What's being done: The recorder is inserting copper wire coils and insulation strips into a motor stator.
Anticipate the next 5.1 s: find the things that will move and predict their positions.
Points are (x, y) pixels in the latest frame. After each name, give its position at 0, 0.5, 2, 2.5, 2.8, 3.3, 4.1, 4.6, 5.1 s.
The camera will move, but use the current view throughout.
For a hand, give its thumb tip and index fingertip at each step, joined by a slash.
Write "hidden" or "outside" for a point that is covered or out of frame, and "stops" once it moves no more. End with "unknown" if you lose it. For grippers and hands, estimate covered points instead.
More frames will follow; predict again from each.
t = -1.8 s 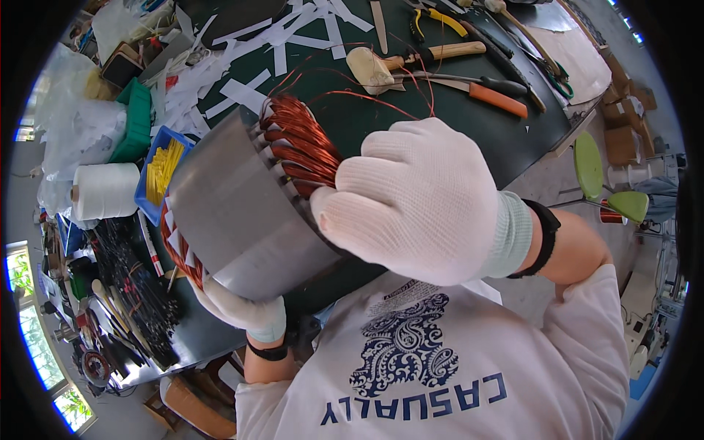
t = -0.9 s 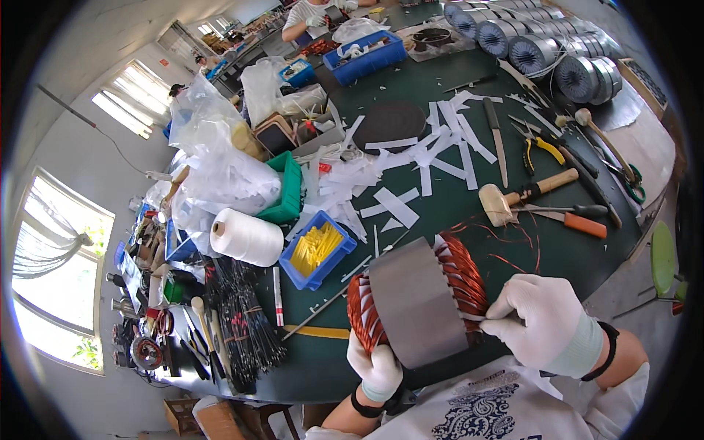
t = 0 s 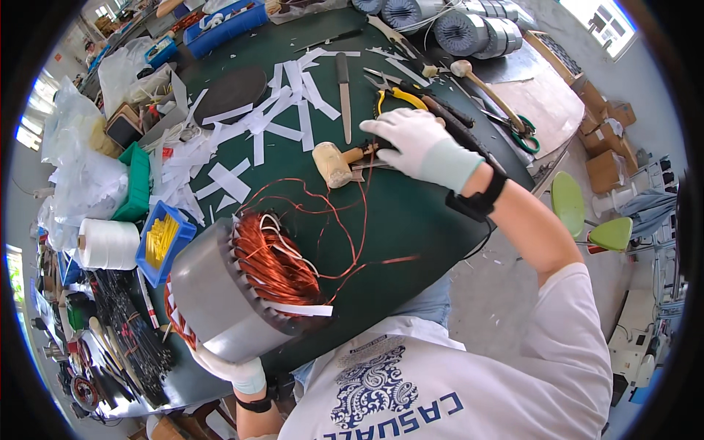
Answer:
yellow-handled pliers: (393, 95) (361, 87) (340, 297) (325, 284) (314, 295) (360, 298) (333, 301) (366, 278) hidden
folded white insulation strip: (299, 309) (299, 309) (304, 290) (299, 282) (286, 290) (277, 298) hidden hidden hidden
left hand: (235, 327)/(186, 333) (231, 327)/(194, 322) (240, 330)/(190, 323) (236, 328)/(182, 322) (238, 328)/(179, 327) (221, 339)/(189, 320) (208, 344)/(188, 318) (217, 337)/(178, 328) (227, 334)/(178, 320)
right hand: (381, 150)/(371, 129) (359, 102)/(376, 97) (374, 324)/(363, 300) (381, 271)/(359, 259) (375, 286)/(363, 269) (427, 316)/(401, 291) (389, 316)/(377, 288) (394, 292)/(376, 267) (374, 232)/(357, 228)

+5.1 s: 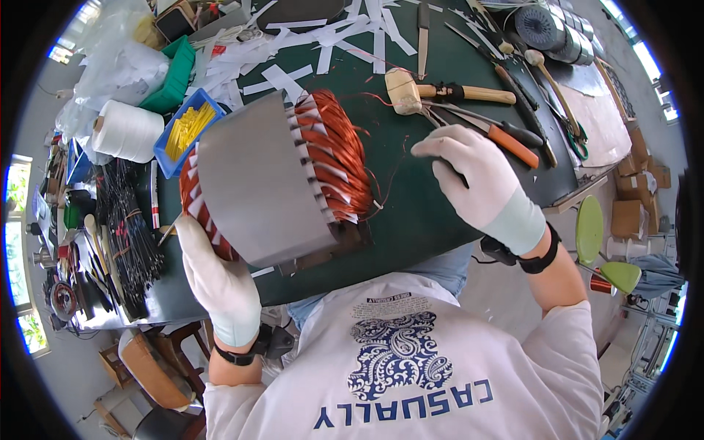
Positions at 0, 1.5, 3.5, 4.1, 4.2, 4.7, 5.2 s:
left hand: (244, 235)/(189, 206) (251, 251)/(241, 215) (242, 268)/(232, 213) (242, 261)/(208, 245) (242, 265)/(221, 232) (231, 273)/(233, 218) (226, 250)/(239, 211)
right hand: (442, 164)/(426, 154) (384, 196)/(377, 190) (380, 205)/(360, 190) (371, 204)/(352, 201) (379, 210)/(349, 185) (380, 215)/(361, 179) (387, 195)/(359, 160)

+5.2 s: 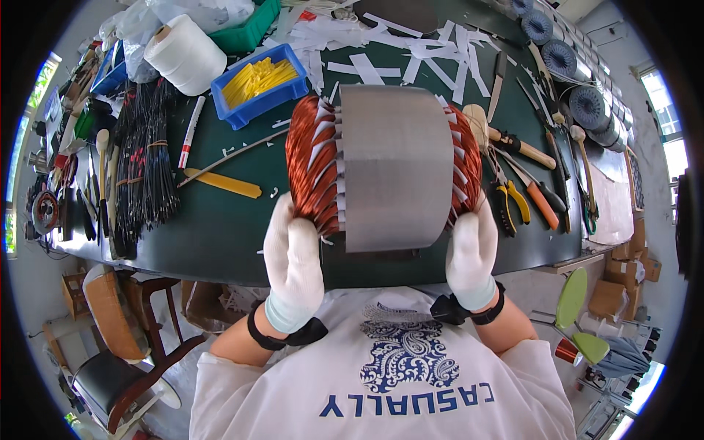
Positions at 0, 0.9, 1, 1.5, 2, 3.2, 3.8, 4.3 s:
motor stator with copper windings: (387, 168) (382, 163) (387, 162) (390, 167) (329, 156) (379, 175) (312, 23) (312, 23)
left hand: (293, 216)/(312, 181) (288, 228)/(270, 209) (289, 229)/(268, 210) (294, 228)/(298, 188) (328, 245)/(323, 200) (309, 177)/(326, 163) (283, 246)/(271, 209) (275, 212)/(267, 179)
right hand: (460, 215)/(441, 176) (447, 226)/(442, 204) (456, 221)/(454, 205) (549, 217)/(541, 201) (501, 265)/(488, 266) (412, 176)/(400, 153) (462, 244)/(460, 214) (438, 328)/(439, 313)

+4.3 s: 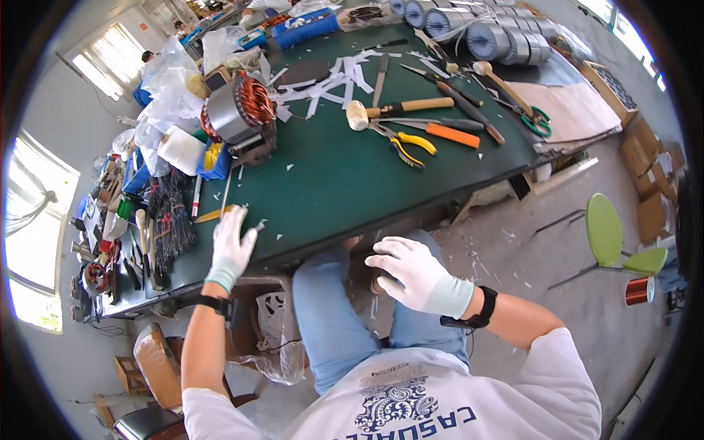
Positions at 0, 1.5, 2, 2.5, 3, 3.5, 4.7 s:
yellow-handled pliers: (404, 141) (404, 155) (388, 106) stops
wooden mallet with black tape: (387, 110) (352, 124) (312, 110) stops
flat white insulation strip: hidden (403, 67) (417, 71) stops
green rubber table mat: (319, 143) (319, 143) (319, 143) (319, 143) (319, 143) (319, 143) (416, 106)
left hand: (254, 231)/(244, 210) (393, 166)/(406, 147) (426, 77)/(423, 57) (467, 100)/(462, 82) (463, 74)/(457, 63) (490, 114)/(501, 108) (497, 124)/(506, 116)
right hand: (387, 276)/(378, 259) (403, 90)/(409, 81) (474, 66)/(470, 49) (506, 139)/(506, 113) (535, 102)/(532, 86) (492, 95)/(494, 77) (522, 172)/(514, 143)

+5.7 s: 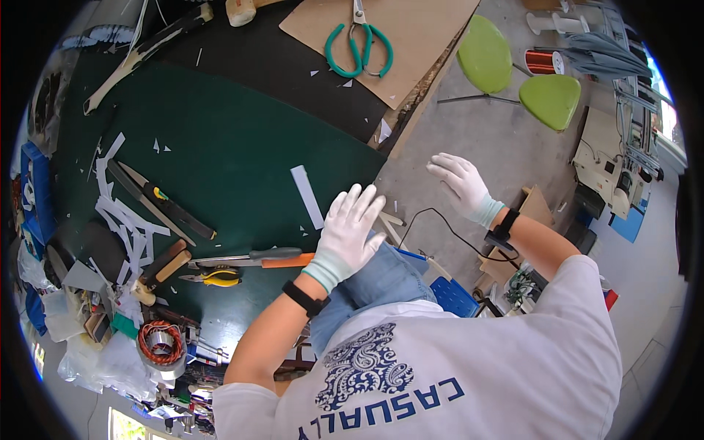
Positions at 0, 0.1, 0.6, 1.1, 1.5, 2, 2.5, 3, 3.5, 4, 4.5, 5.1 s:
left hand: (373, 228)/(369, 190) (351, 209)/(344, 173) (278, 157)/(256, 123) (266, 153)/(242, 123) (241, 177)/(231, 137) (257, 182)/(237, 142) (285, 154)/(256, 126) (412, 233)/(390, 219) (404, 260)/(391, 262) (387, 275)/(374, 284) (391, 279)/(379, 288) (392, 281)/(379, 289)
right hand: (445, 181)/(433, 164) (440, 160)/(434, 145) (430, 113)/(415, 114) (408, 127)/(397, 119) (379, 152)/(374, 131) (478, 128)/(469, 121) (478, 72)/(466, 72) (464, 106)/(452, 108) (438, 175)/(430, 176) (370, 170)/(360, 160) (367, 170)/(363, 165) (370, 168)/(363, 166)

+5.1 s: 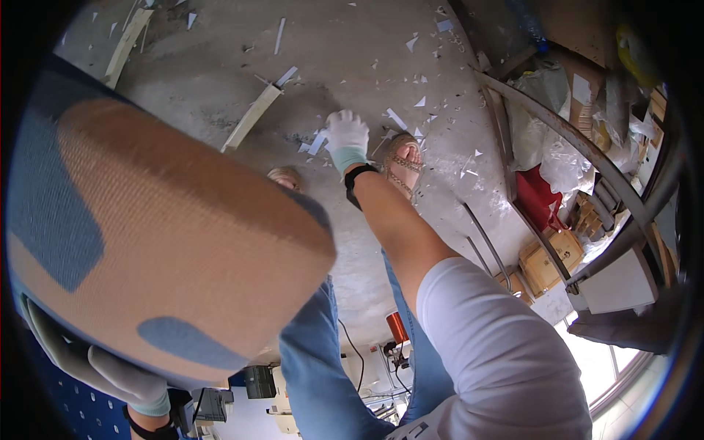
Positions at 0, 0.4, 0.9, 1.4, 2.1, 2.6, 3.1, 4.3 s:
flat white insulation strip: (319, 141) (374, 189) hidden hidden hidden hidden hidden hidden
left hand: (88, 352)/(34, 301) (98, 294)/(43, 255) outside unknown
right hand: (323, 133)/(332, 122) (364, 197)/(367, 175) unknown

